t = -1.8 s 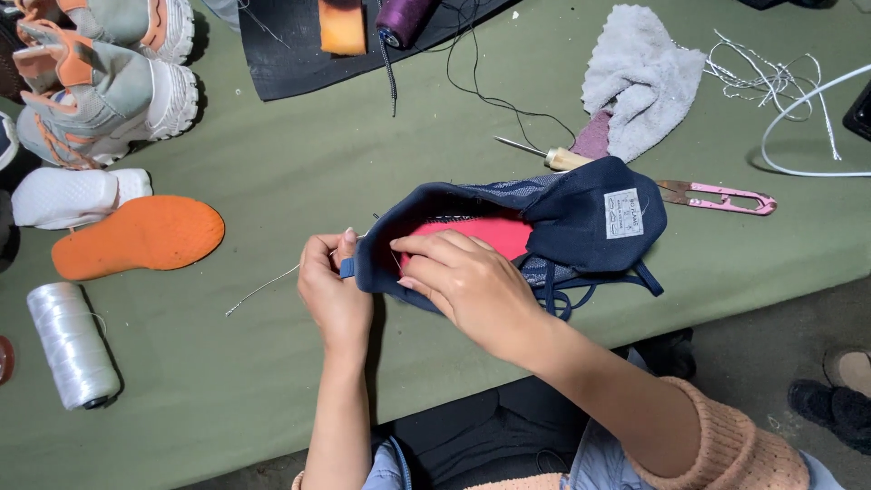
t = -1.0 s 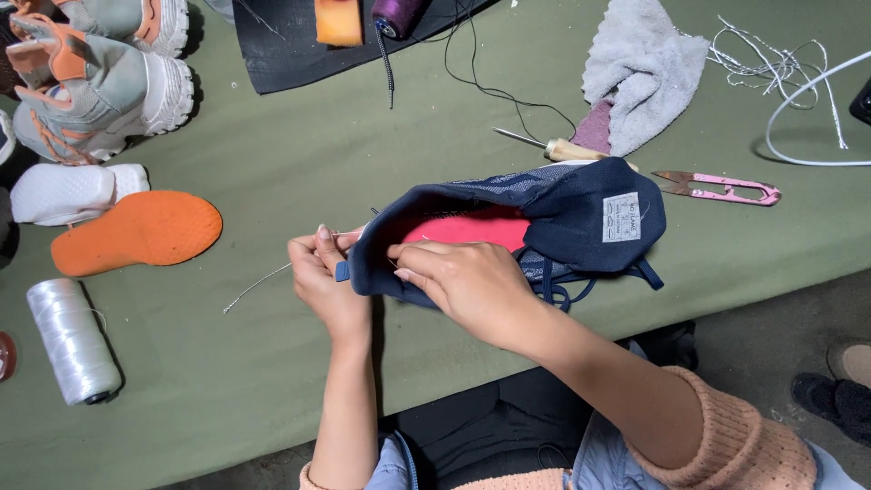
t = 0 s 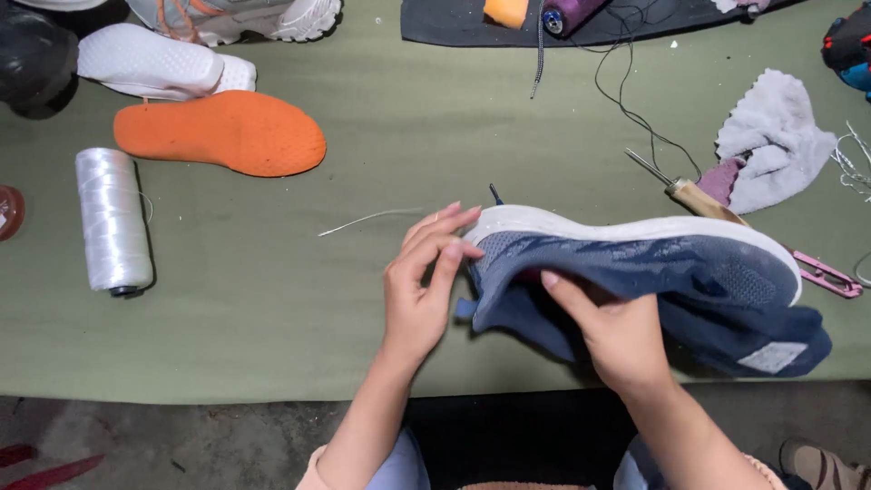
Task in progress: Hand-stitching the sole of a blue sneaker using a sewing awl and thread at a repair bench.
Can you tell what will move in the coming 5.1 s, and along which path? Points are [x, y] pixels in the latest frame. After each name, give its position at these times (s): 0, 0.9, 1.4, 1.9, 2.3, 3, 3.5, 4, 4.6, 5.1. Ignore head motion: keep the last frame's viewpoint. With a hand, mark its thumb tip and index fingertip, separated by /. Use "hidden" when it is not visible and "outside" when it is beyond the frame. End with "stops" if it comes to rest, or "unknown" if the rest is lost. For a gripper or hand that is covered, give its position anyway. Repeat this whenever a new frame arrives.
navy blue sneaker: [646, 279] [623, 262] [628, 271] [606, 263] [609, 265] [603, 257] [606, 260] [610, 258] [632, 252] [642, 269]
white stitching thread: [395, 212] [430, 198] [404, 190] [384, 195] [386, 196] [387, 195] [391, 195] [395, 196] [356, 243] [369, 232]
left hand: [457, 240]/[481, 254] [433, 180]/[455, 197] [418, 207]/[445, 214] [415, 203]/[441, 212] [414, 204]/[440, 211] [414, 203]/[438, 211] [416, 202]/[439, 213] [415, 200]/[438, 211] [232, 307]/[202, 283] [499, 264]/[470, 217]
right hand: [539, 279]/[553, 256] [520, 248]/[521, 257] [520, 274]/[513, 276] [541, 284]/[545, 269] [542, 287]/[546, 271] [536, 270]/[539, 272] [536, 276]/[538, 263] [535, 274]/[537, 270] [516, 233]/[526, 247] [538, 254]/[533, 266]

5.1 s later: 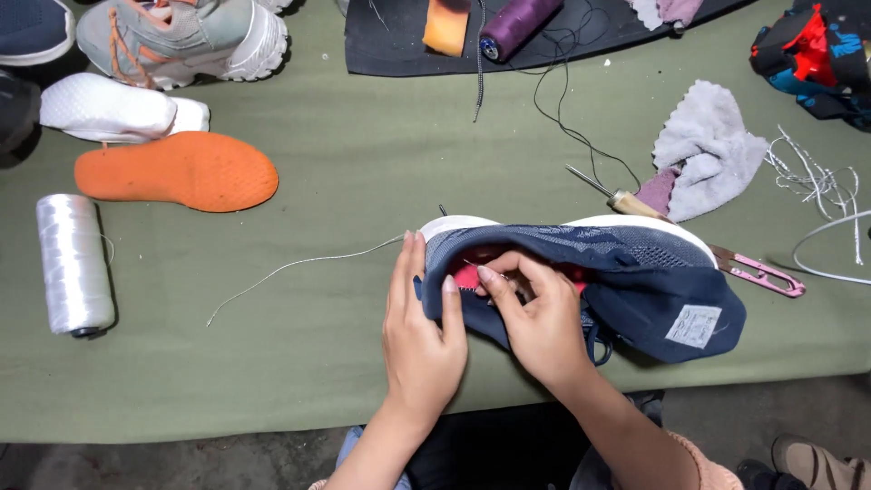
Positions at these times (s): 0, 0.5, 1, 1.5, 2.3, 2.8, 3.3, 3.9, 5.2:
navy blue sneaker: [582, 279] [576, 261] [572, 274] [571, 279] [572, 266] [537, 300] [548, 286] stops
wooden-handled sewing awl: [626, 203] [626, 203] [626, 203] [626, 203] [620, 215] [668, 274] [484, 252] [491, 255] [497, 252]
left hand: [447, 282]/[418, 238] [437, 242]/[426, 191] [439, 249]/[410, 200] [442, 258]/[406, 206] [442, 230]/[431, 212] [441, 207]/[440, 192] [440, 207]/[436, 200] [440, 200]/[439, 201] [440, 199]/[437, 202]
right hand: [485, 270]/[483, 281] [498, 280]/[498, 292] [526, 370]/[510, 330] [781, 233]/[763, 222] [643, 236]/[637, 208] [676, 290]/[672, 256] [485, 270]/[485, 253] [495, 274]/[494, 239] [502, 269]/[500, 238]

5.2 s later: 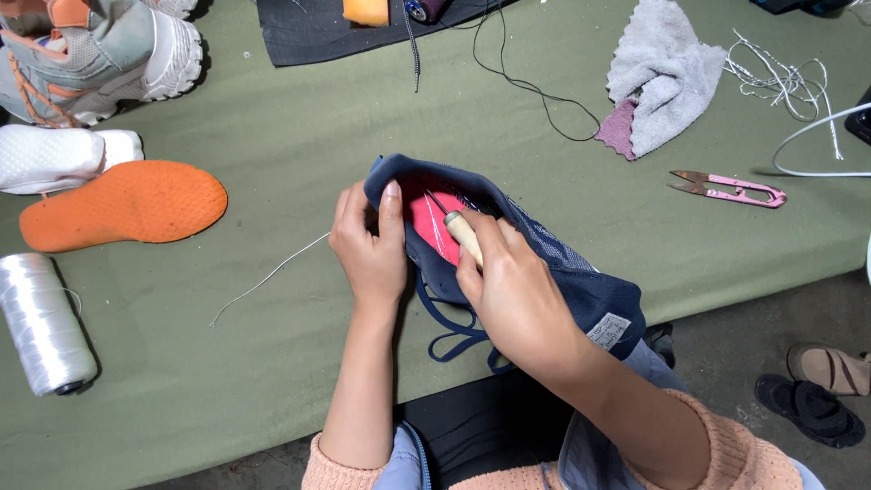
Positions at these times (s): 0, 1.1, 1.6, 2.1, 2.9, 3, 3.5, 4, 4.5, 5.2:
navy blue sneaker: [517, 252] [523, 240] [515, 246] [517, 244] [517, 244] [517, 246] [516, 247] [516, 248] [518, 238] [519, 229]
wooden-handled sewing awl: [460, 229] [451, 218] [450, 220] [451, 216] [451, 222] [453, 221] [453, 223] [450, 221] [440, 210] [427, 208]
left hand: [390, 186]/[390, 189] [381, 171]/[391, 195] [378, 178]/[388, 202] [379, 174]/[384, 207] [376, 175]/[384, 211] [375, 176]/[385, 212] [378, 176]/[386, 209] [378, 176]/[387, 204] [367, 168]/[373, 215] [363, 169]/[372, 218]
right hand: [466, 246]/[461, 214] [464, 237]/[459, 210] [457, 239]/[456, 209] [460, 234]/[461, 205] [462, 239]/[457, 211] [465, 237]/[460, 210] [466, 239]/[458, 213] [461, 238]/[454, 209] [454, 230]/[454, 204] [444, 227]/[444, 200]

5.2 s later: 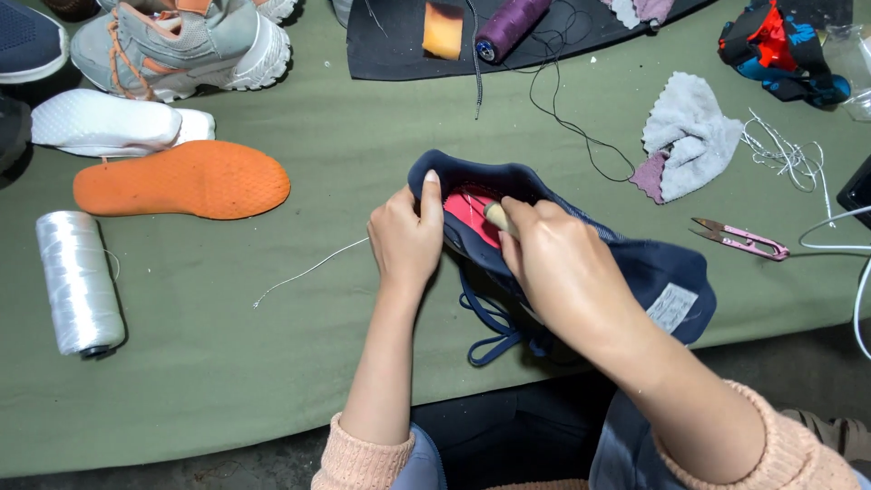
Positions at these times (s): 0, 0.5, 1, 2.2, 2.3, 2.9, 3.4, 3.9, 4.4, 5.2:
navy blue sneaker: [565, 248] [560, 266] [556, 265] [556, 268] [556, 269] [556, 269] [551, 266] [550, 263] [542, 259] [549, 262]
wooden-handled sewing awl: [497, 215] [510, 228] [514, 231] [520, 231] [519, 231] [516, 232] [515, 231] [508, 237] [493, 233] [505, 236]
left hand: [431, 176]/[427, 222] [447, 185]/[438, 210] [450, 186]/[439, 211] [452, 184]/[442, 213] [452, 184]/[442, 213] [452, 184]/[442, 213] [452, 185]/[440, 213] [455, 188]/[442, 208] [449, 196]/[434, 214] [445, 197]/[433, 215]
right hand: [507, 235]/[505, 212] [519, 246]/[515, 220] [523, 247]/[517, 222] [525, 248]/[524, 221] [525, 248]/[525, 221] [522, 249]/[519, 222] [523, 247]/[516, 220] [514, 257]/[511, 233] [496, 251]/[502, 238] [509, 249]/[512, 230]

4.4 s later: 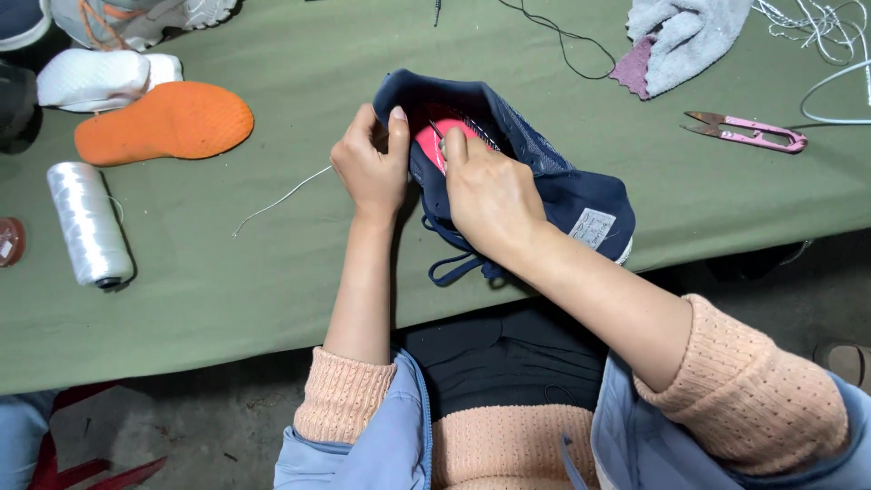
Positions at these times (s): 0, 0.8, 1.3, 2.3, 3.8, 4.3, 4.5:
navy blue sneaker: [506, 174] [511, 175] [508, 171] [507, 173] [507, 138] [497, 134] [504, 144]
wooden-handled sewing awl: [446, 147] [453, 146] [453, 145] [451, 147] [439, 123] [490, 185] [509, 201]
left hand: [398, 111]/[390, 134] [395, 113]/[389, 136] [392, 110]/[389, 130] [393, 112]/[387, 133] [390, 115]/[383, 123] [380, 175]/[363, 122] [381, 179]/[358, 125]
right hand: [451, 166]/[457, 152] [456, 160]/[462, 140] [456, 161]/[460, 140] [457, 161]/[460, 142] [437, 129]/[453, 115] [483, 193]/[498, 170] [505, 207]/[515, 186]

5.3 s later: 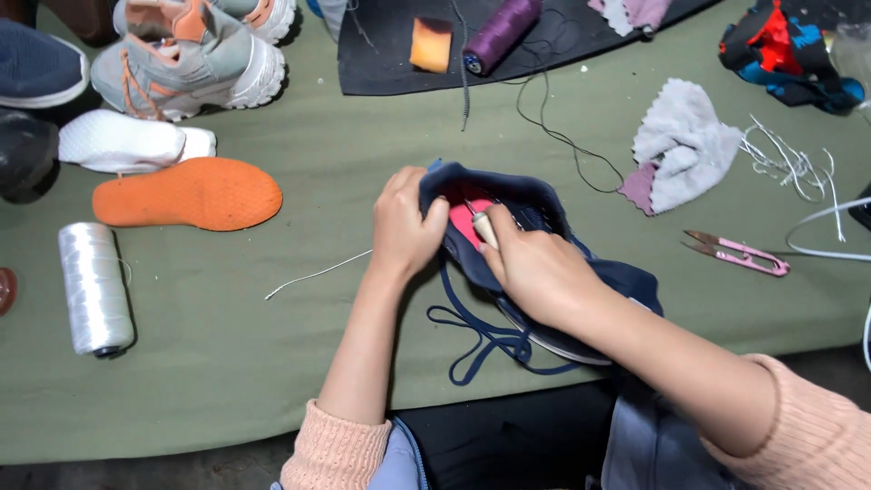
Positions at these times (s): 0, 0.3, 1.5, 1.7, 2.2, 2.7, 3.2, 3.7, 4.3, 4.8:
left hand: [444, 200]/[439, 184] [440, 195]/[436, 186] [433, 200]/[426, 206] [433, 199]/[430, 201] [431, 202]/[422, 208] [432, 202]/[407, 212] [431, 201]/[413, 208] [444, 201]/[439, 191] [445, 203]/[443, 179] [447, 202]/[446, 173]
right hand: [488, 249]/[491, 226] [489, 251]/[486, 217] [494, 242]/[476, 208] [475, 236]/[477, 207] [486, 238]/[473, 209] [487, 235]/[473, 204] [483, 238]/[472, 207] [468, 244]/[477, 213] [486, 256]/[503, 229] [484, 250]/[502, 223]

